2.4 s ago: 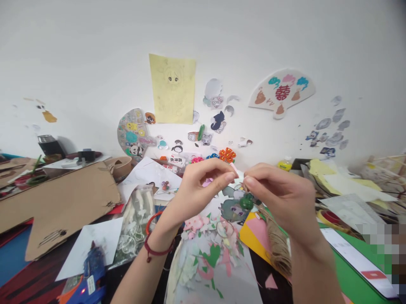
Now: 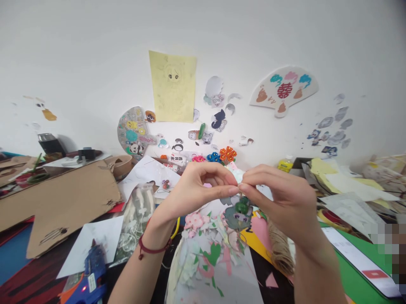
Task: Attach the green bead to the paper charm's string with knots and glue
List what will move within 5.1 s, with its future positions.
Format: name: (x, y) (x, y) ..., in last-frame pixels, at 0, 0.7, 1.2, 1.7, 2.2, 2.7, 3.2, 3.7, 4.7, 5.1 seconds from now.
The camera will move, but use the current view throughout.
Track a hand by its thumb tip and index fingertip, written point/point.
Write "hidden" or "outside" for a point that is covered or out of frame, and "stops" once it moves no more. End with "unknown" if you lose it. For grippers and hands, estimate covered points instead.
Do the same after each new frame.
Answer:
paper charm with string and green bead: (239, 213) (235, 205) (231, 205) (233, 205) (235, 205) (240, 211) (241, 212) (240, 211) (244, 215) (241, 214)
left hand: (246, 195)/(238, 189) (232, 183)/(234, 185) (235, 184)/(233, 187) (227, 182)/(231, 187) (231, 178)/(233, 182) (239, 183)/(238, 188) (239, 184)/(240, 188) (236, 183)/(238, 187) (242, 187)/(243, 189) (241, 191)/(242, 193)
right hand: (241, 187)/(244, 196) (239, 180)/(237, 186) (239, 185)/(239, 188) (237, 183)/(238, 186) (243, 183)/(241, 185) (245, 184)/(244, 186) (246, 186)/(246, 189) (247, 186)/(245, 191) (249, 190)/(249, 195) (249, 190)/(249, 197)

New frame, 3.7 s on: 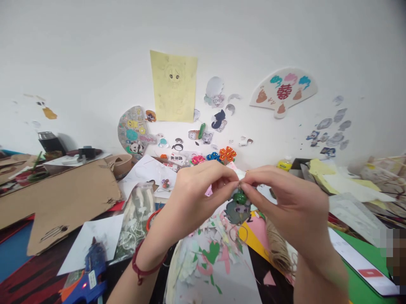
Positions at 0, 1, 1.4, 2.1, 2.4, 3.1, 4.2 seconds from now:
paper charm with string and green bead: (239, 209) (243, 213) (240, 212) (242, 215) (243, 215) (242, 212) (248, 213)
left hand: (235, 182)/(237, 186) (241, 185)/(242, 188) (240, 190)/(240, 192) (246, 190)/(243, 191) (248, 194)/(243, 192) (238, 191)/(240, 195) (240, 197)/(244, 199)
right hand: (246, 185)/(244, 190) (248, 189)/(248, 194) (248, 189)/(248, 195) (249, 192)/(252, 201) (250, 194)/(251, 203) (250, 192)/(249, 200) (257, 190)/(250, 191)

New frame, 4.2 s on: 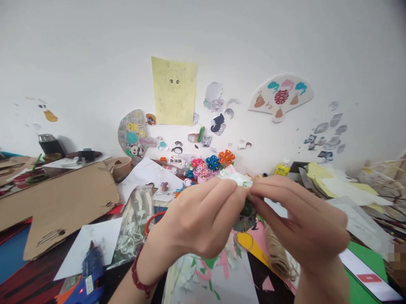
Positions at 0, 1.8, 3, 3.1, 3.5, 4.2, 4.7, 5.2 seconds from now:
paper charm with string and green bead: (245, 217) (256, 234) (233, 230) (233, 230) (234, 219) (226, 233) (228, 237) (229, 236)
left hand: (237, 201)/(241, 203) (253, 223)/(258, 214) (246, 195)/(241, 197) (244, 192)/(239, 195) (240, 193)/(249, 192) (248, 196)/(238, 198) (252, 205)/(237, 203) (247, 218)/(238, 205)

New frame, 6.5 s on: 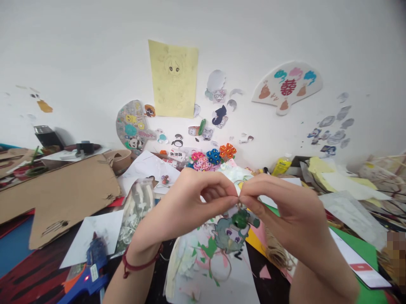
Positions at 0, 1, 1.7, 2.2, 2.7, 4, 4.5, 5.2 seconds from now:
paper charm with string and green bead: (232, 230) (237, 209) (250, 266) (236, 277) (249, 275) (260, 266) (259, 266) (258, 261)
left hand: (238, 202)/(236, 205) (235, 187)/(238, 189) (260, 220)/(239, 212) (266, 240)/(239, 227) (262, 241)/(241, 227) (255, 219)/(253, 217) (255, 218)/(250, 216) (254, 216)/(248, 215)
right hand: (242, 196)/(245, 205) (250, 195)/(246, 195) (261, 216)/(274, 229) (272, 230)/(287, 252) unknown

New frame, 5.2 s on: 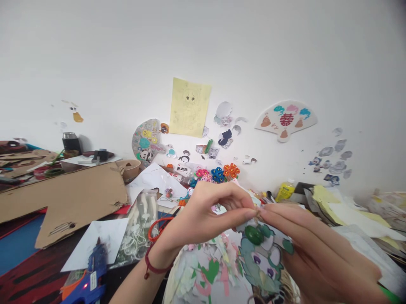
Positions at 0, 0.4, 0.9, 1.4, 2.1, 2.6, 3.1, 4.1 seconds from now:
paper charm with string and green bead: (261, 256) (259, 255) (259, 258) (261, 260) (266, 262) (273, 264) (281, 266) (262, 246)
left hand: (258, 218)/(253, 217) (259, 219)/(254, 219) (258, 220)/(256, 216) (259, 215)/(257, 215) (263, 219)/(261, 218) (263, 217)/(261, 216) (264, 220)/(264, 217) (258, 205)/(254, 210)
right hand: (286, 221)/(262, 217) (279, 224)/(261, 222) (263, 221)/(261, 217) (263, 221)/(264, 212) (264, 227)/(262, 214) (268, 220)/(266, 214) (286, 218)/(268, 213) (272, 218)/(264, 209)

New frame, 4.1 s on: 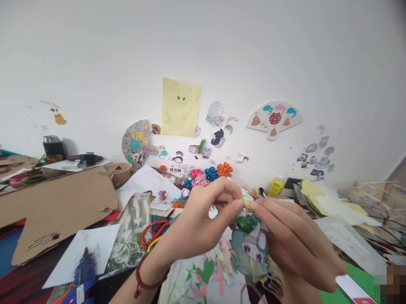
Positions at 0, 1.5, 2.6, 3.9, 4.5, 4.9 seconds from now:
paper charm with string and green bead: (250, 246) (243, 239) (244, 234) (243, 236) (243, 237) (243, 230)
left hand: (246, 205)/(243, 210) (248, 206)/(246, 206) (245, 210)/(245, 211) (239, 206)/(244, 204) (238, 201)/(240, 205) (245, 206)/(242, 206)
right hand: (259, 217)/(252, 209) (252, 209)/(251, 214) (248, 207)/(248, 214) (243, 206)/(243, 213) stops

